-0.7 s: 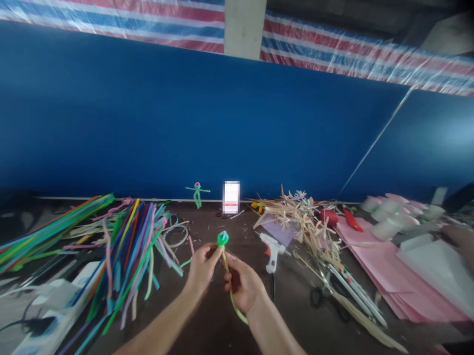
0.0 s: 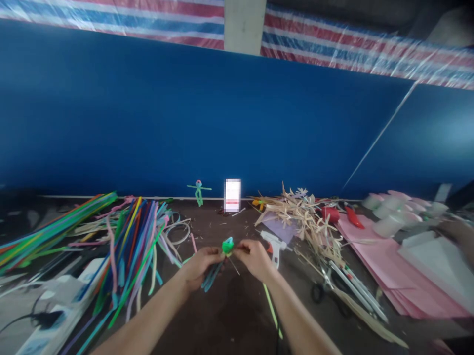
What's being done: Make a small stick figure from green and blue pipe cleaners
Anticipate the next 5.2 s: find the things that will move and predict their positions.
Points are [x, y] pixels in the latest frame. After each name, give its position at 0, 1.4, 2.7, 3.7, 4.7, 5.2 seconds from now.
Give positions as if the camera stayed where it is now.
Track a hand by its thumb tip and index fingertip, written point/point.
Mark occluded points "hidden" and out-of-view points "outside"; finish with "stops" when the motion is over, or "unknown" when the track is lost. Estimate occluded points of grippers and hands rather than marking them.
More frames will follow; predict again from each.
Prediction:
yellow-green pipe cleaner: [266, 291] [234, 260] [238, 302] [239, 297] [240, 295] [235, 299]
left hand: [229, 256]/[227, 257] [226, 247]/[224, 247] [228, 246]/[225, 247] [226, 249]/[222, 251] [224, 250]/[222, 254] [227, 252]/[225, 255]
right hand: [235, 250]/[234, 255] [231, 260]/[229, 265] [229, 255]/[224, 269] [230, 252]/[227, 253] [231, 254]/[224, 253] [231, 254]/[229, 258]

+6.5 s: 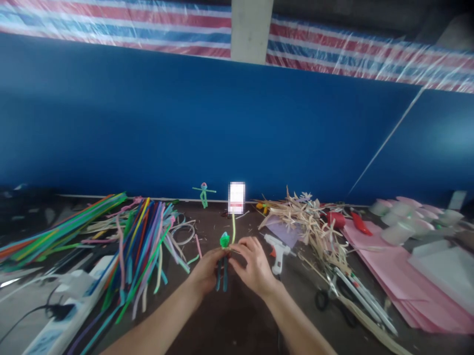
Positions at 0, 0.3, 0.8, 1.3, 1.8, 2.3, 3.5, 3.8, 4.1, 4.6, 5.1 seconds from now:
green and blue pipe cleaner figure: [224, 250] [225, 251] [220, 240] [219, 234] [224, 241] [223, 245] [226, 248] [224, 250] [221, 249] [221, 242] [222, 247]
yellow-green pipe cleaner: [234, 230] [241, 227] [229, 242] [242, 285] [263, 222] [241, 246] [268, 239] [255, 240] [232, 252] [252, 289] [247, 294]
left hand: [230, 249]/[229, 252] [231, 251]/[230, 252] [229, 244]/[228, 243] [225, 239]/[224, 244] [232, 246]/[230, 250] [229, 246]/[229, 248] [233, 254]/[232, 249] [230, 253]/[229, 251] [229, 250]/[228, 250] [225, 246]/[224, 249] [232, 250]/[233, 251]
right hand: [235, 257]/[230, 248] [236, 252]/[232, 247] [233, 242]/[231, 249] [233, 249]/[224, 251] [240, 236]/[233, 249] [239, 244]/[234, 253] [258, 233]/[237, 244] [239, 251]/[234, 246] [238, 256]/[235, 262] [233, 257]/[227, 265] [235, 247]/[229, 265]

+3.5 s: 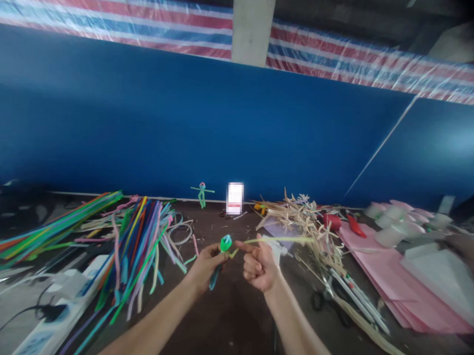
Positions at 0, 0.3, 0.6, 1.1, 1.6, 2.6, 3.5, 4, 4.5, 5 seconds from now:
yellow-green pipe cleaner: [267, 240] [253, 240] [230, 252] [250, 289] [244, 294] [245, 290] [242, 296] [246, 296] [247, 297] [243, 300]
left hand: [231, 254]/[230, 250] [229, 253]/[227, 251] [228, 250]/[226, 250] [223, 246]/[222, 249] [231, 250]/[231, 251] [228, 248]/[229, 254] [230, 250]/[231, 252] stops
right hand: [256, 234]/[235, 244] [237, 252]/[232, 246] [236, 257]/[233, 262] [231, 258]/[225, 265] [233, 247]/[227, 266] [236, 248]/[237, 256] [232, 248]/[234, 254] [233, 250]/[234, 255] [232, 251]/[232, 258] [229, 259]/[225, 263]

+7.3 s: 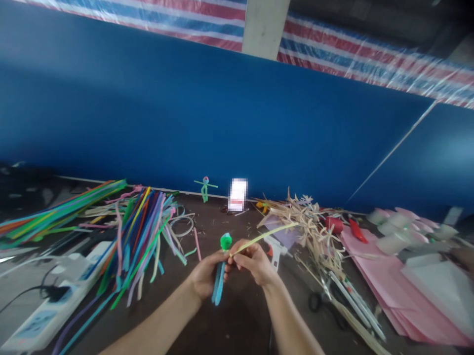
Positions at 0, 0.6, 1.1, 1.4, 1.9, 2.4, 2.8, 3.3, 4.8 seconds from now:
green and blue pipe cleaner figure: [224, 255] [223, 250] [221, 250] [216, 247] [212, 244] [219, 246] [221, 247] [217, 245] [214, 240]
yellow-green pipe cleaner: [258, 239] [262, 240] [260, 249] [260, 254] [252, 284] [261, 281] [256, 236] [250, 233] [229, 251]
left hand: [232, 254]/[230, 258] [232, 247]/[231, 250] [233, 248]/[230, 250] [231, 247]/[229, 246] [227, 245]/[226, 245] [227, 249]/[224, 251] [229, 254]/[226, 256] [228, 250]/[227, 252] [224, 242]/[224, 244]
right hand: [234, 255]/[232, 254] [233, 247]/[234, 245] [235, 248]/[237, 250] [234, 246]/[232, 248] [233, 252]/[225, 246] [237, 251]/[232, 253] [234, 251]/[233, 258] [234, 246]/[238, 255] [230, 254]/[228, 256]

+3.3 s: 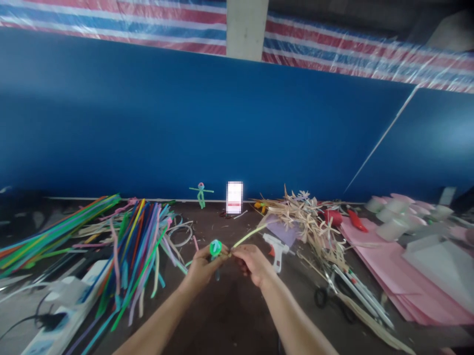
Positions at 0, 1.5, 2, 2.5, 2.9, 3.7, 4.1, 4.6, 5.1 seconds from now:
yellow-green pipe cleaner: [248, 236] [230, 256] [232, 253] [250, 301] [228, 258] [228, 253] stops
right hand: [233, 250]/[238, 259] [231, 259]/[229, 261] [237, 253]/[232, 255] [228, 253]/[225, 266] [229, 262]/[230, 273] [229, 254]/[229, 264] [234, 253]/[230, 251] [234, 248]/[230, 254] [232, 251]/[227, 253]

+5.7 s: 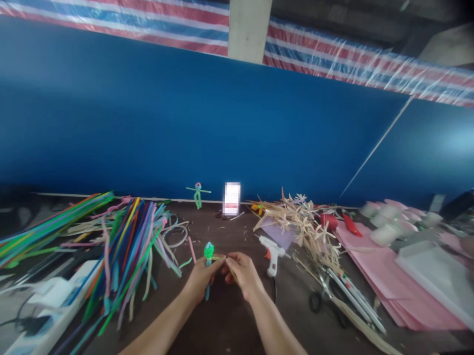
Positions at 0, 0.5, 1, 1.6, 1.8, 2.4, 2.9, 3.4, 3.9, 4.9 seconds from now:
green and blue pipe cleaner figure: [209, 258] [205, 258] [209, 257] [208, 258] [208, 258] [210, 262] [209, 258] [208, 256] [202, 251] [205, 250]
yellow-green pipe cleaner: [222, 257] [241, 297] [210, 288] [224, 294] [227, 253] [236, 238] [236, 231] [239, 228] [218, 253] [240, 291]
left hand: [224, 258]/[225, 259] [220, 256]/[219, 264] [224, 259]/[223, 266] [221, 259]/[218, 268] [221, 260]/[220, 267] [226, 263]/[223, 267] [226, 260]/[223, 263] [223, 255]/[220, 263] [219, 253]/[217, 260] [221, 252]/[222, 255]
right hand: [227, 257]/[225, 261] [224, 271]/[222, 269] [227, 267]/[225, 262] [228, 264]/[225, 264] [228, 263]/[225, 266] [230, 258]/[231, 268] [229, 253]/[232, 266] [232, 260]/[223, 250] [228, 255]/[222, 259] [228, 257]/[228, 255]

